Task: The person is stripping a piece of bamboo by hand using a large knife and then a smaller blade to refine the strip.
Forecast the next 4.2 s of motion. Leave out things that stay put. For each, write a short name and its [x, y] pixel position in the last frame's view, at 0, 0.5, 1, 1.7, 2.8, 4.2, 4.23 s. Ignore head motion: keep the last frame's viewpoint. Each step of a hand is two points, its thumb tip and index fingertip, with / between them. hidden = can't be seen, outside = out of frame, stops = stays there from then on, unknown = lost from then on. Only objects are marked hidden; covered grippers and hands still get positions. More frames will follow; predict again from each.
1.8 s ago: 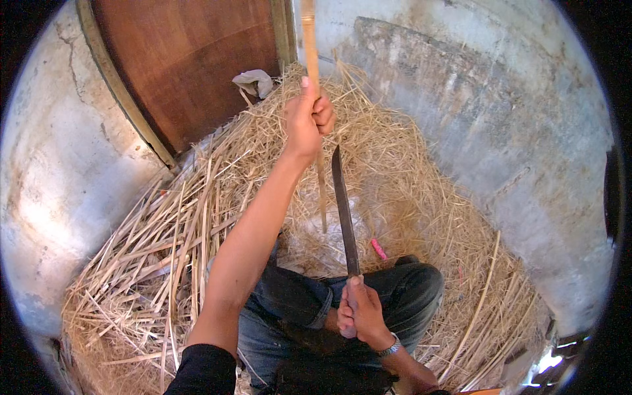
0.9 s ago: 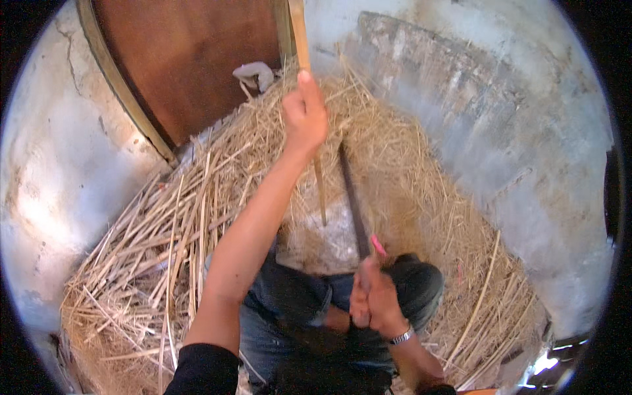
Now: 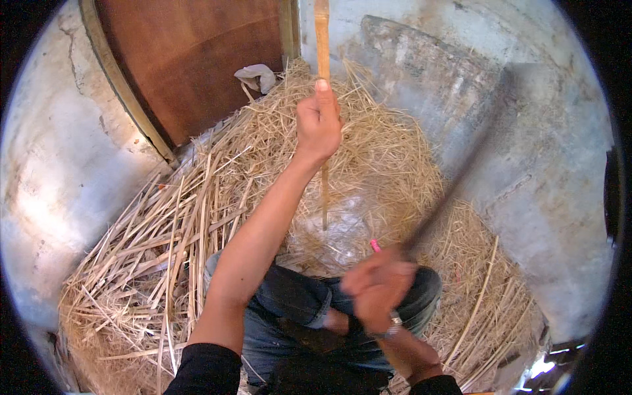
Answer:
long bamboo strip: [325, 104] [321, 99] [311, 99] [326, 100] [284, 98] [244, 105] [244, 105]
machete with wooden handle: [444, 202] [380, 200] [434, 187] hidden [359, 206] [329, 252] [320, 266]
left hand: [321, 84]/[329, 119] [316, 83]/[324, 118] [305, 85]/[316, 120] [318, 92]/[325, 130] [275, 81]/[287, 118] [228, 89]/[248, 119] [228, 90]/[247, 121]
right hand: [398, 256]/[367, 269] [362, 265]/[352, 281] [379, 278]/[362, 290] [340, 287]/[339, 296] [343, 264]/[337, 282] [331, 288]/[333, 301] [331, 290]/[333, 305]

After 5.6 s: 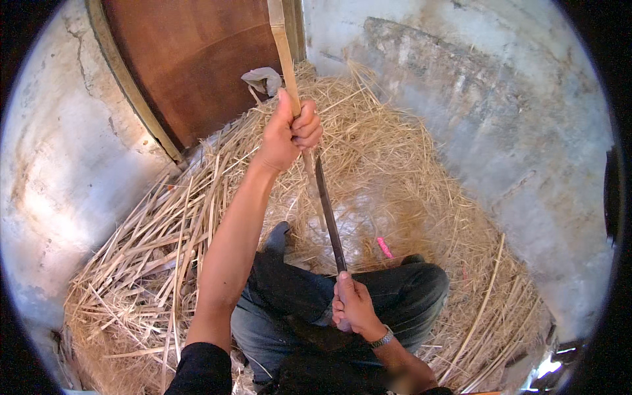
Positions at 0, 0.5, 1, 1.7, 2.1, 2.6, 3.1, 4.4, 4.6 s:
long bamboo strip: [295, 107] [290, 114] [292, 110] [316, 106] [296, 105] [309, 108] [283, 113] [332, 127] [346, 121]
machete with wooden handle: [334, 237] [357, 218] [390, 211] [337, 261] [441, 180] [356, 209] [352, 229] [416, 217] [431, 231]
left hand: [277, 88]/[292, 131] [273, 113]/[295, 143] [280, 112]/[298, 144] [296, 111]/[312, 145] [288, 106]/[305, 138] [293, 108]/[309, 139] [274, 119]/[294, 148] [321, 134]/[333, 161] [336, 128]/[346, 156]
right hand: [342, 274]/[338, 295] [362, 265]/[353, 286] [383, 270]/[365, 287] [352, 278]/[348, 293] [419, 250]/[382, 261] [363, 246]/[348, 266] [359, 252]/[350, 275] [419, 256]/[397, 275] [405, 280]/[386, 287]

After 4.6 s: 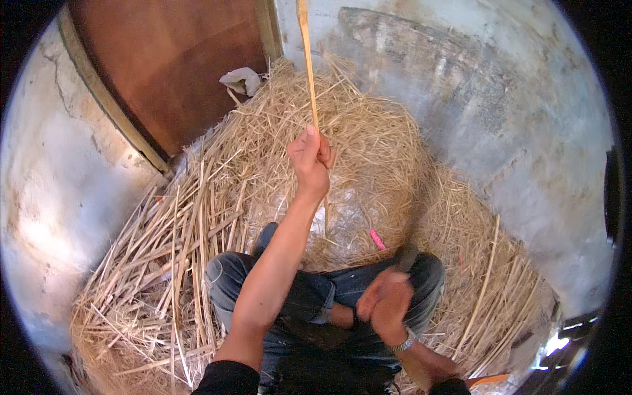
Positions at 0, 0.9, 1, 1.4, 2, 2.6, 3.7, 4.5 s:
long bamboo strip: [315, 118] [285, 112] [254, 114] [231, 120] [285, 117] [259, 118] [215, 132] [212, 133]
machete with wooden handle: [416, 222] [421, 195] [422, 204] [344, 235] [332, 260] [319, 270] [328, 231] [298, 264]
left hand: [305, 127]/[319, 154] [280, 128]/[290, 152] [252, 130]/[268, 155] [228, 134]/[251, 160] [272, 123]/[288, 154] [248, 122]/[269, 150] [208, 145]/[234, 166] [206, 145]/[231, 165]
right hand: [393, 275]/[375, 282] [419, 238]/[397, 258] [428, 240]/[402, 257] [357, 271]/[346, 292] [343, 282]/[339, 301] [329, 287]/[330, 308] [327, 289]/[328, 303] [310, 298]/[317, 312]

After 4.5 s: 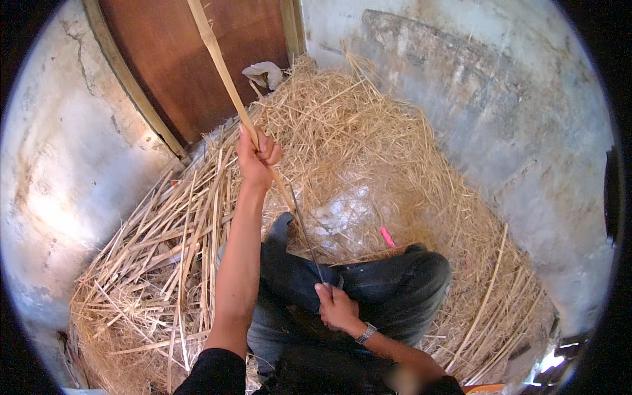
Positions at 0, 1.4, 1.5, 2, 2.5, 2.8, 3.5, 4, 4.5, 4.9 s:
long bamboo strip: [243, 115] [198, 219] [199, 225] [202, 243] [218, 244] [245, 252] [333, 262] [306, 263] [305, 261] [312, 259]
machete with wooden handle: [312, 252] [402, 178] [398, 169] [373, 160] [425, 183] [438, 187] [435, 162] [316, 215] [309, 212] [320, 208]
left hand: [235, 125]/[258, 147] [129, 219]/[154, 224] [126, 227]/[152, 233] [122, 247]/[146, 252] [135, 255]/[157, 258] [167, 263]/[193, 261] [321, 274]/[326, 263] [316, 231]/[323, 235] [317, 239]/[324, 239] [319, 246]/[329, 237]
right hand: [321, 286]/[326, 302] [361, 249]/[376, 247] [362, 241]/[375, 236] [365, 230]/[377, 227] [386, 214]/[388, 217] [388, 209]/[394, 209] [395, 201]/[399, 198] [338, 254]/[354, 257] [345, 230]/[362, 230] [351, 232]/[367, 236]

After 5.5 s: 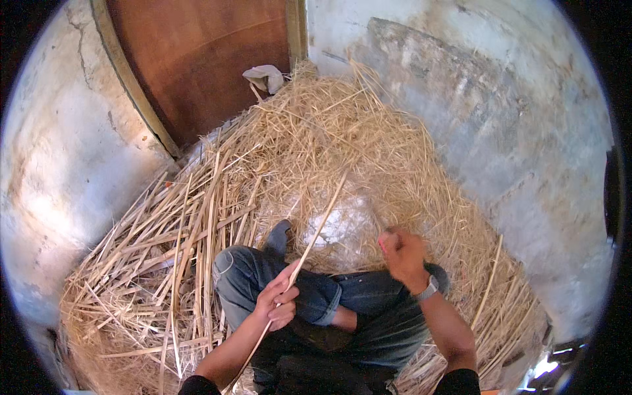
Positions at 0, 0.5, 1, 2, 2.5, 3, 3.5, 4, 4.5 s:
long bamboo strip: [293, 276] [307, 291] [299, 284] [311, 271] [321, 256] [316, 259] [307, 273] [306, 276] [314, 276]
machete with wooden handle: [369, 202] [337, 184] [402, 161] [341, 187] [322, 220] [303, 252] [433, 132] [388, 161] [398, 141]
left hand: [285, 282]/[300, 264] [300, 298]/[311, 276] [288, 307]/[300, 283] [306, 288]/[314, 262] [318, 274]/[322, 248] [314, 273]/[316, 246] [300, 302]/[301, 276] [304, 303]/[299, 276] [300, 303]/[307, 282]
right hand: [383, 236]/[393, 242] [363, 240]/[383, 240] [414, 193]/[424, 208] [383, 222]/[400, 227] [399, 236]/[407, 242] [363, 252]/[384, 235] [444, 177]/[443, 199] [416, 199]/[403, 223] [399, 205]/[402, 215]

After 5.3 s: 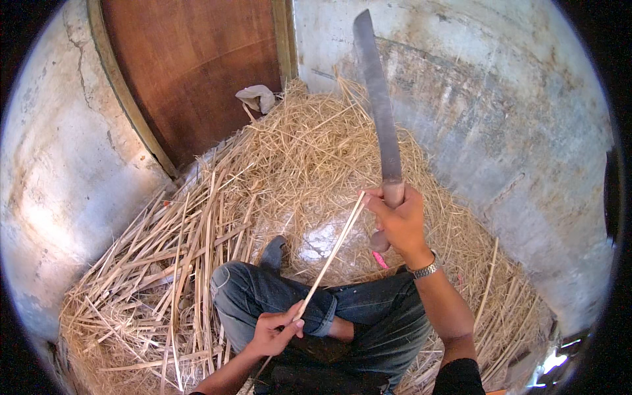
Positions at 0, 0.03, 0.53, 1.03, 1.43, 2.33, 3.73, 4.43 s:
long bamboo strip: [311, 291] [311, 291] [305, 289] [311, 292] [295, 279] [298, 279] [310, 283] [310, 281]
machete with wooden handle: [386, 133] [387, 136] [383, 156] [391, 158] [366, 162] [360, 170] [336, 156] [342, 177]
left hand: [302, 324]/[303, 304] [303, 323]/[303, 304] [296, 314]/[295, 297] [301, 317]/[305, 298] [284, 306]/[293, 286] [286, 308]/[297, 290] [294, 320]/[306, 302] [287, 320]/[303, 306]
right hand: [368, 198]/[375, 198] [369, 198]/[375, 198] [363, 199]/[372, 207] [371, 208]/[378, 212] [379, 230]/[388, 232] [383, 233]/[402, 242] [398, 191]/[404, 196] [399, 192]/[407, 201]

